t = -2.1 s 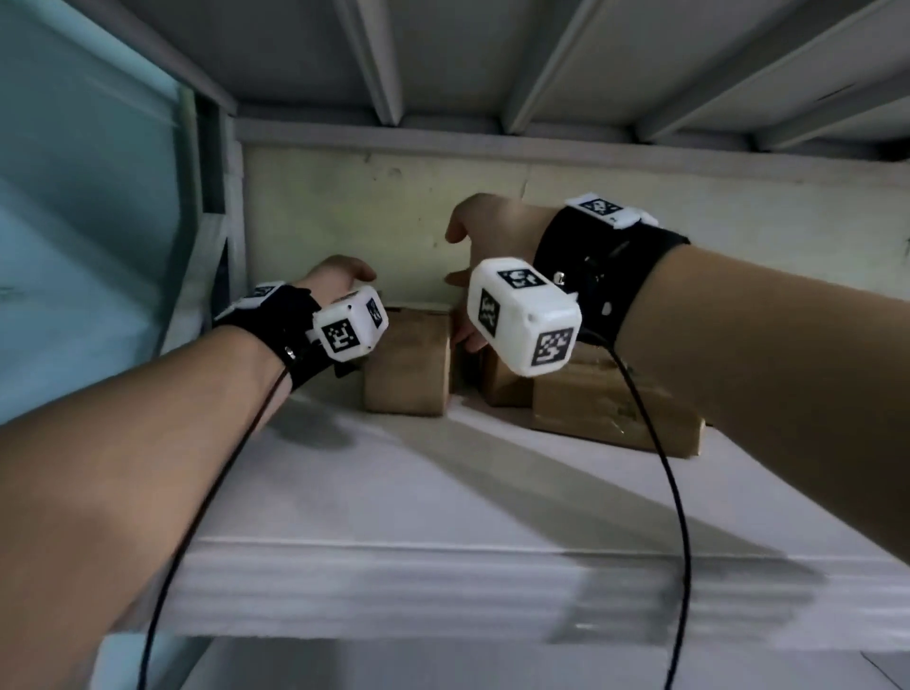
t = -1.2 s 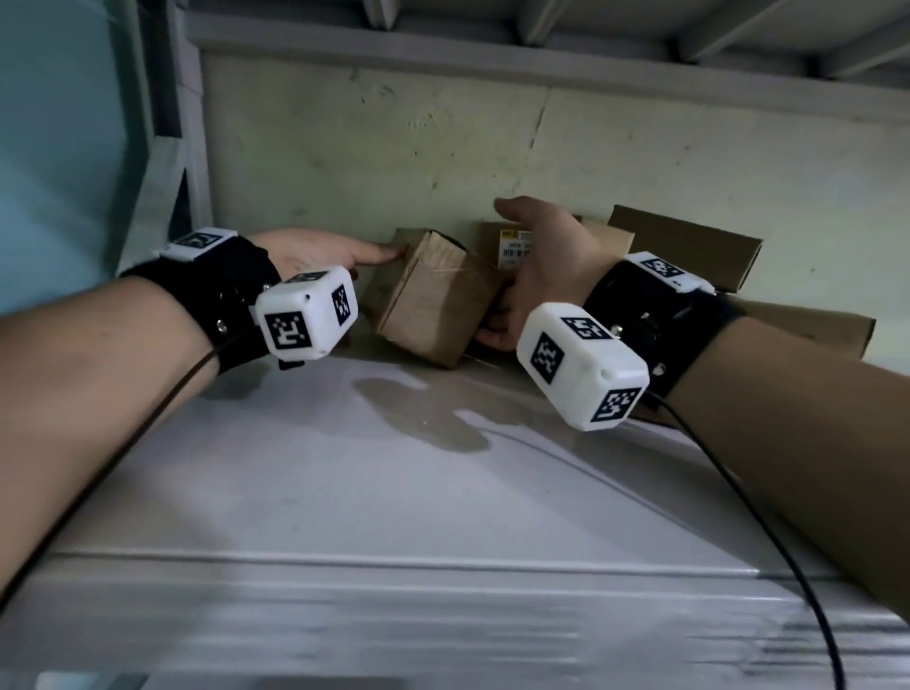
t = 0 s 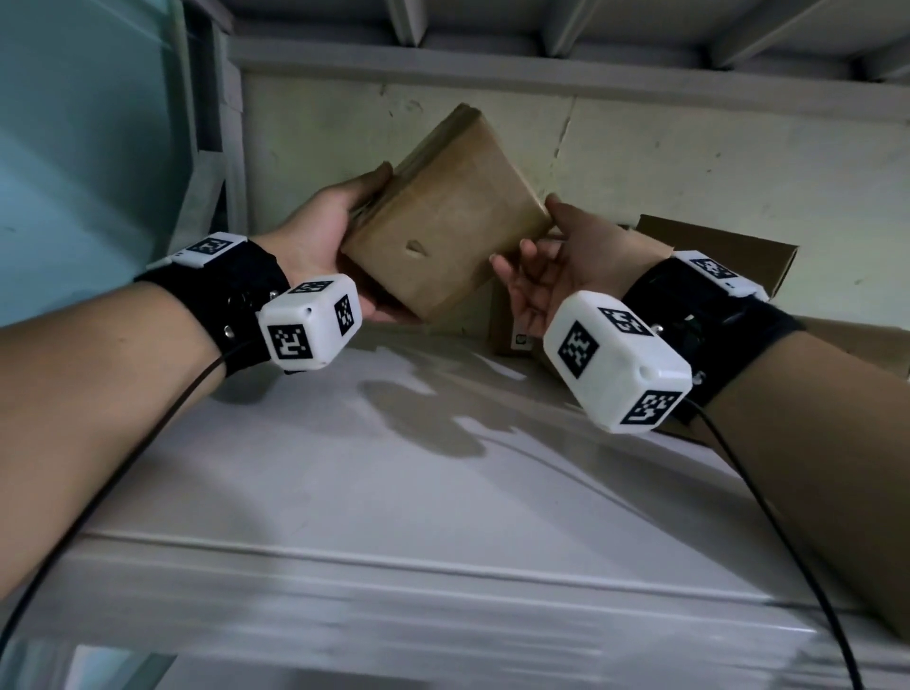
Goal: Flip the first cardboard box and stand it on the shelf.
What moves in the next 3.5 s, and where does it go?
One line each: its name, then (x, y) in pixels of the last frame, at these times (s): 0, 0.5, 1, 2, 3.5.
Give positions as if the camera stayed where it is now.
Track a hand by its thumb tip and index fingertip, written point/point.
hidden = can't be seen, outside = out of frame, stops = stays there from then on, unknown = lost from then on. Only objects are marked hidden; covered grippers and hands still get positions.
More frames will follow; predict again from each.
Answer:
cardboard box with blue-marked white label: (446, 213) (480, 187) (442, 242) (465, 231) (439, 287)
left hand: (406, 173)/(438, 224) (426, 199)/(436, 216) (403, 177)/(414, 197) (398, 248)/(401, 235) (391, 263)/(403, 266)
right hand: (547, 195)/(517, 238) (579, 161)/(526, 210) (515, 183)/(489, 237) (510, 210)/(479, 208) (429, 264)/(423, 278)

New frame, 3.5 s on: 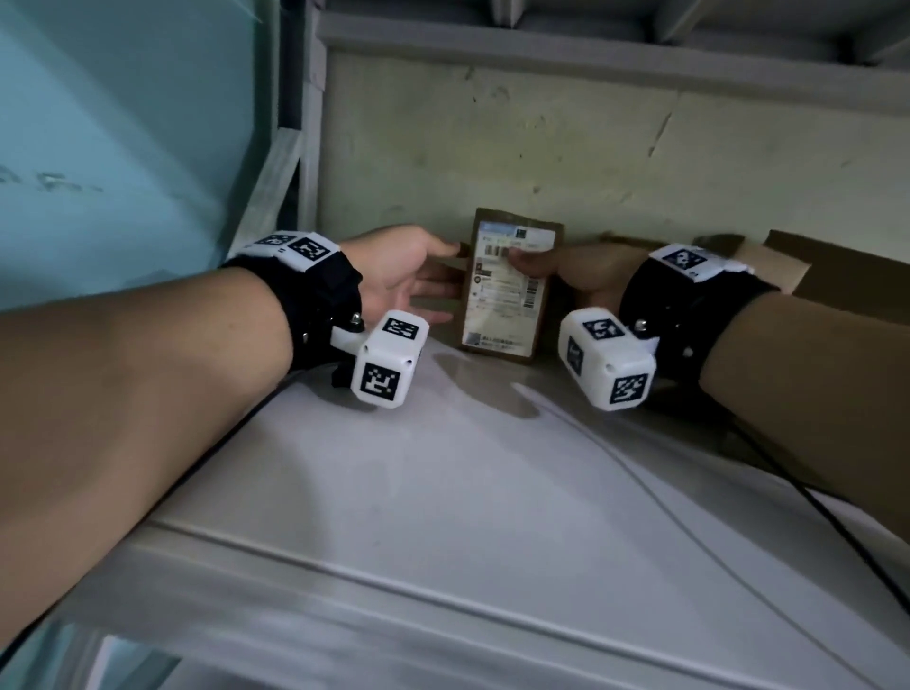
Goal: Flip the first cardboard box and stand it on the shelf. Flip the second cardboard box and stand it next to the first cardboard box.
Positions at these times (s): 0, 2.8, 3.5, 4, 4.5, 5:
cardboard box with blue-marked white label: (509, 286) hidden (522, 292) (527, 290) (543, 293) (546, 295)
wide cardboard box with yellow-marked white label: hidden (775, 273) (704, 279) (636, 310) stops
left hand: (460, 256)/(473, 260) (693, 168)/(715, 202) (493, 149)/(503, 166) (505, 248)/(504, 265) (520, 274)/(498, 286) (512, 298)/(497, 311)
right hand: (502, 260)/(493, 275) (788, 175)/(759, 221) (713, 245)/(693, 269) (667, 295)/(659, 304) (645, 282)/(651, 297) (669, 269)/(665, 296)

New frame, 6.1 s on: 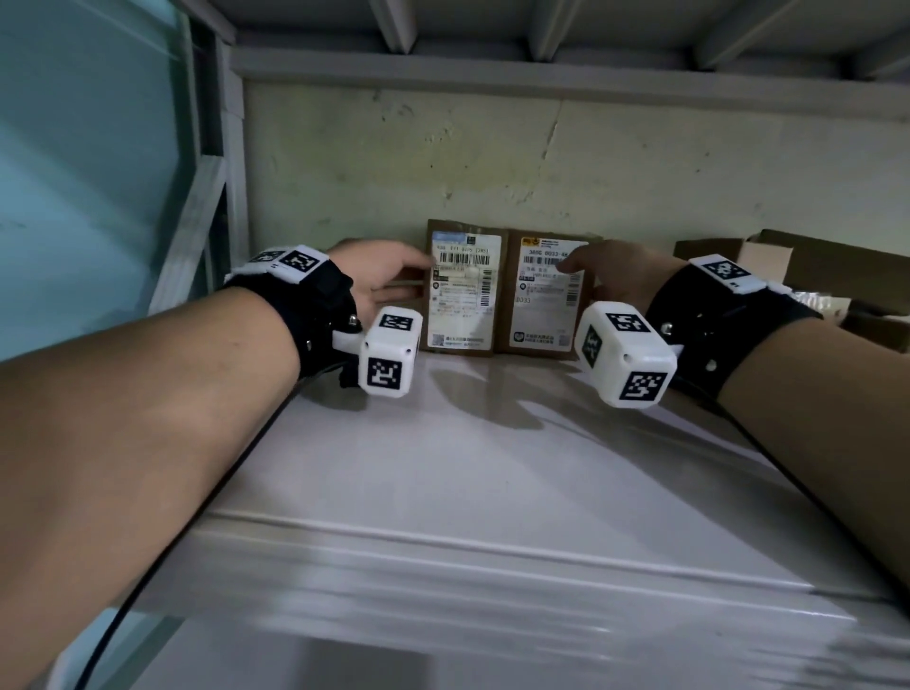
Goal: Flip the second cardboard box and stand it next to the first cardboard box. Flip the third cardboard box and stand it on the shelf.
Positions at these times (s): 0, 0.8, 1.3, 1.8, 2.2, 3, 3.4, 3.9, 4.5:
cardboard box with blue-marked white label: (465, 289) (463, 242) stops
wide cardboard box with yellow-marked white label: (549, 294) (667, 324) stops
small cardboard box with yellow-marked white label: (737, 256) (737, 256) (737, 256) (687, 258) (676, 209) (625, 186) (631, 237) (651, 250) (690, 253)
left hand: (435, 268)/(437, 269) (424, 197)/(423, 201) (620, 208)/(634, 234) (637, 186)/(639, 239) (645, 193)/(646, 213) (627, 147)/(637, 192) (619, 196)/(636, 238) (638, 197)/(663, 252) (679, 202)/(672, 249)
right hand: (559, 273)/(576, 284) (589, 228)/(602, 238) (736, 152)/(739, 178) (657, 253)/(661, 246) (690, 122)/(705, 135) (652, 272)/(644, 287) (679, 305)/(711, 319) (674, 181)/(629, 225) (713, 197)/(682, 231)

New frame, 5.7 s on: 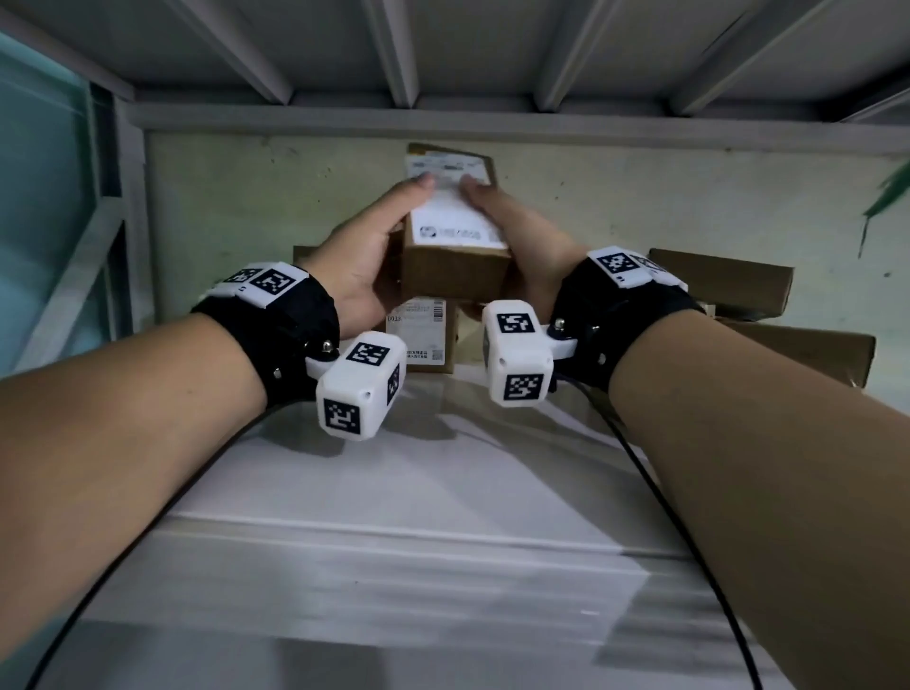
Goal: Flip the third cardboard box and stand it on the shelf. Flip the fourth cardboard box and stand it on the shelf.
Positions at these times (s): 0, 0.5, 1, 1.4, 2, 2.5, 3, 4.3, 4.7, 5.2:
small cardboard box with yellow-marked white label: (452, 223) (534, 225) (495, 311) (485, 313) (481, 313) (476, 312) (464, 307) (528, 267) stops
narrow taped cardboard box with white label: hidden hidden hidden hidden hidden hidden hidden (667, 401) (657, 375) (552, 286)
left hand: (442, 188)/(452, 215) (397, 202)/(427, 238) (414, 228)/(435, 266) (418, 239)/(435, 261) (415, 246)/(425, 271) (438, 260)/(445, 294) (465, 273)/(476, 309) (650, 348)/(597, 365) (605, 318)/(623, 336) (518, 219)/(508, 231)
right hand: (461, 189)/(441, 235) (529, 200)/(517, 228) (507, 317)/(512, 325) (477, 310)/(496, 311) (466, 313)/(481, 313) (480, 310)/(485, 316) (497, 295)/(495, 300) (670, 269)/(673, 272) (618, 246)/(613, 251) (561, 247)/(531, 289)

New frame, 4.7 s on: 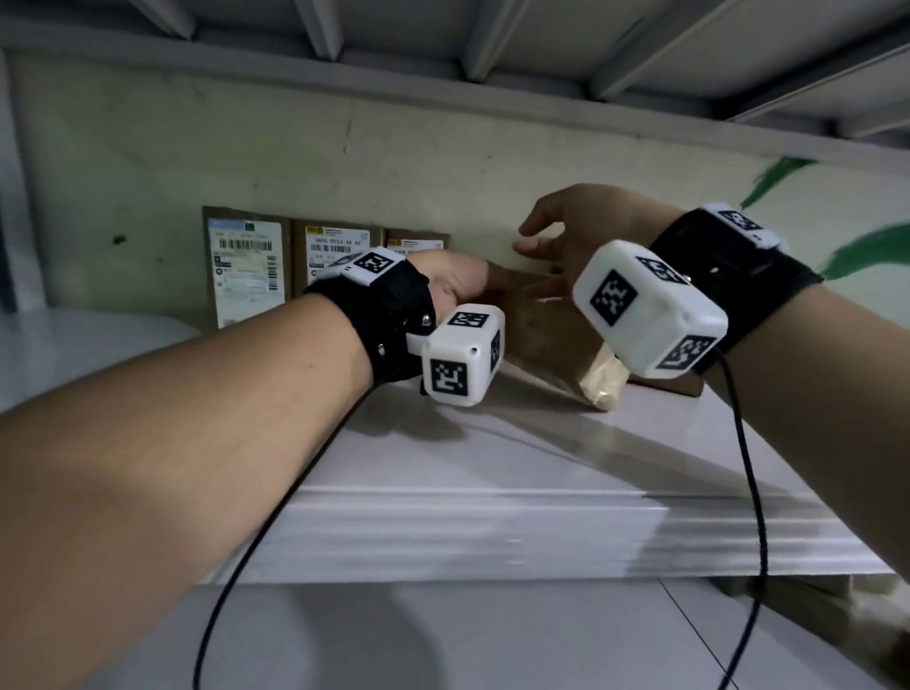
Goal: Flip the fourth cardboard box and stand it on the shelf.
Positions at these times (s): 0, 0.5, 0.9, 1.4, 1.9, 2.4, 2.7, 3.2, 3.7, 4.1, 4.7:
narrow taped cardboard box with white label: (557, 346) (471, 261) (478, 239) (497, 238) (500, 226) (501, 233) (482, 219) (469, 235) (499, 252) (505, 243) (483, 290)
left hand: (516, 294)/(530, 311) (441, 196)/(431, 206) (435, 188)/(426, 197) (454, 211)/(453, 220) (457, 195)/(446, 204) (499, 290)/(467, 230) (482, 216)/(486, 261) (452, 235)/(465, 259) (459, 263)/(486, 280) (423, 258)/(437, 274) (436, 260)/(435, 258)
right hand: (528, 230)/(523, 235) (477, 228)/(452, 265) (495, 221)/(468, 248) (528, 224)/(472, 244) (556, 173)/(509, 213) (554, 212)/(519, 229) (508, 206)/(489, 231) (526, 226)/(529, 274) (500, 251)/(490, 263) (506, 240)/(500, 248) (496, 302)/(493, 303)

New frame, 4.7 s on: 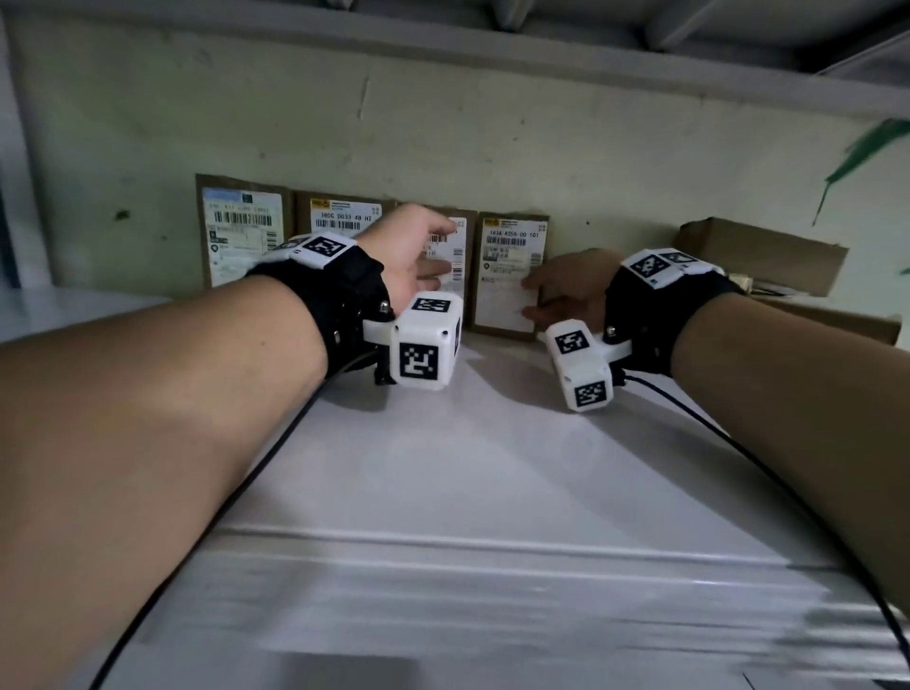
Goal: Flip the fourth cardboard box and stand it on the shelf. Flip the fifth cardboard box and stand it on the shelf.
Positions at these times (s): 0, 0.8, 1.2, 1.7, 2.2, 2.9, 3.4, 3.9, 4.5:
narrow taped cardboard box with white label: (509, 275) (511, 272) (595, 257) stops
thick taped cardboard box with white label: hidden hidden hidden (685, 305) (685, 305) (679, 320) (713, 285) (701, 202) (654, 179)
left hand: (456, 238)/(454, 236) (458, 221)/(445, 249) (542, 226)/(542, 250) (614, 208)/(584, 228) (596, 236)/(572, 256) (596, 265)/(588, 284) (589, 256)/(605, 246) (642, 161)/(611, 199) (613, 115)/(599, 169)
right hand: (525, 289)/(521, 290) (515, 260)/(519, 274) (531, 230)/(548, 247) (698, 197)/(694, 212) (695, 230)/(683, 223) (642, 273)/(661, 263) (666, 237)/(688, 214) (826, 91)/(753, 167) (702, 190)/(643, 235)

